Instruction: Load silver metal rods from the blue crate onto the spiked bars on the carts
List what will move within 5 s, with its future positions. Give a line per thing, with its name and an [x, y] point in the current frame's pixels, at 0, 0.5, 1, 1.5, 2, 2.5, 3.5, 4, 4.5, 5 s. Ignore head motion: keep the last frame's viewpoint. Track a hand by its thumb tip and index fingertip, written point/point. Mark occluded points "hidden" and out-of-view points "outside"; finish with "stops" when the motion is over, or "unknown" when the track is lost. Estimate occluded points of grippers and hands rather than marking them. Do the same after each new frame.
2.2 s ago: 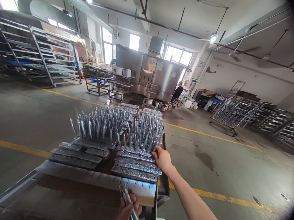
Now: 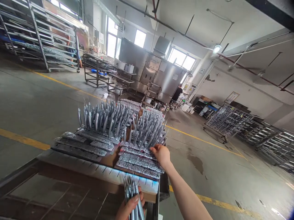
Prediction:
bundle of silver metal rods: [134, 199] [134, 202] [127, 202] [120, 201] [119, 199] [119, 201] [117, 202] [117, 206] [118, 200] [118, 201]
silver metal rod: hidden hidden hidden hidden hidden hidden [143, 145] [125, 181] hidden hidden
right hand: [152, 148]/[154, 151] [156, 144]/[155, 145] [132, 203]/[137, 202] [149, 144]/[149, 144] [148, 141]/[150, 146] [151, 140]/[152, 142] [139, 144]/[142, 146] [115, 191]/[123, 192] [136, 141]/[135, 140] [132, 138]/[137, 143]

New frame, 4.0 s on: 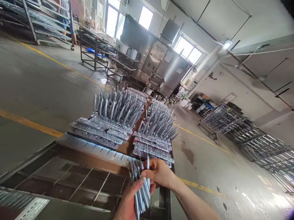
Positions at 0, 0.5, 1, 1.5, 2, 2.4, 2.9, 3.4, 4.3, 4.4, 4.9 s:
bundle of silver metal rods: [140, 188] [139, 184] [138, 183] [140, 185] [138, 184] [138, 184] [139, 186] [139, 183] [139, 186] [143, 190] outside
silver metal rod: hidden hidden hidden hidden [145, 119] [146, 117] [138, 162] hidden hidden hidden hidden
silver metal rod: hidden hidden hidden hidden hidden hidden hidden [140, 124] [153, 138] [155, 170] outside
left hand: [144, 179]/[144, 170] [144, 180]/[142, 167] [143, 176]/[140, 165] [144, 177]/[141, 168] [144, 176]/[140, 166] [143, 176]/[139, 165] [143, 177]/[141, 171] [142, 176]/[140, 165] [144, 178]/[142, 168] [146, 181]/[144, 170] unknown
right hand: [142, 176]/[146, 177] [150, 132]/[148, 131] [149, 129]/[154, 134] [143, 157]/[145, 157] [144, 127]/[144, 130] [148, 122]/[150, 127] [138, 171]/[141, 172] [138, 128]/[136, 127] [150, 137]/[149, 140] [157, 161]/[152, 169] outside

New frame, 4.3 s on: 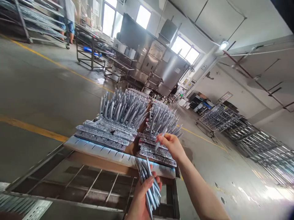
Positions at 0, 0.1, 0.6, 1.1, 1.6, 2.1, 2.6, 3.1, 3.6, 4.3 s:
bundle of silver metal rods: [148, 186] [152, 190] outside hidden hidden hidden hidden hidden hidden hidden
silver metal rod: [160, 139] [165, 170] outside hidden hidden hidden hidden hidden hidden hidden
right hand: [158, 138]/[156, 141] [166, 161]/[160, 169] outside unknown

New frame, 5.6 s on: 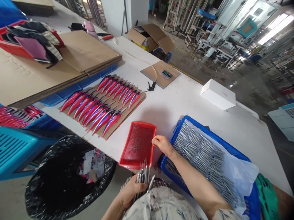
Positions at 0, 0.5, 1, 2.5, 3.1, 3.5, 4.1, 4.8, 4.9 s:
bundle of silver metal rods: [143, 180] [143, 176] [141, 175] [141, 176] [143, 174] stops
left hand: [146, 188]/[150, 176] [147, 183]/[150, 173] [145, 181]/[149, 172] [146, 181]/[149, 173] [147, 181]/[151, 169] [146, 180]/[151, 170] [147, 181]/[150, 173] [148, 178]/[151, 172] [148, 179]/[151, 172]
right hand: [150, 144]/[151, 147] [145, 158]/[145, 158] [146, 155]/[145, 155] [149, 145]/[148, 144] [147, 155]/[147, 157] [147, 155]/[146, 155] [145, 159]/[144, 162] [144, 162]/[143, 164] [144, 163]/[144, 165]

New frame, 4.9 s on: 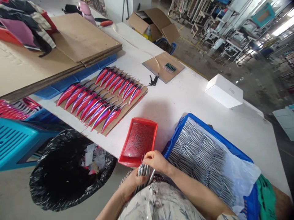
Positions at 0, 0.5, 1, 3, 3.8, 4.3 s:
right hand: [144, 162]/[144, 164] [153, 136]/[153, 138] [145, 160]/[144, 160] unknown

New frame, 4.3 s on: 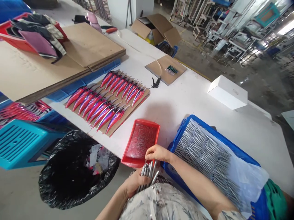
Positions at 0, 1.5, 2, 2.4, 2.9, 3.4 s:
bundle of silver metal rods: [149, 173] hidden hidden hidden [250, 187] [251, 177]
right hand: [147, 159]/[146, 159] [147, 155]/[144, 148] unknown

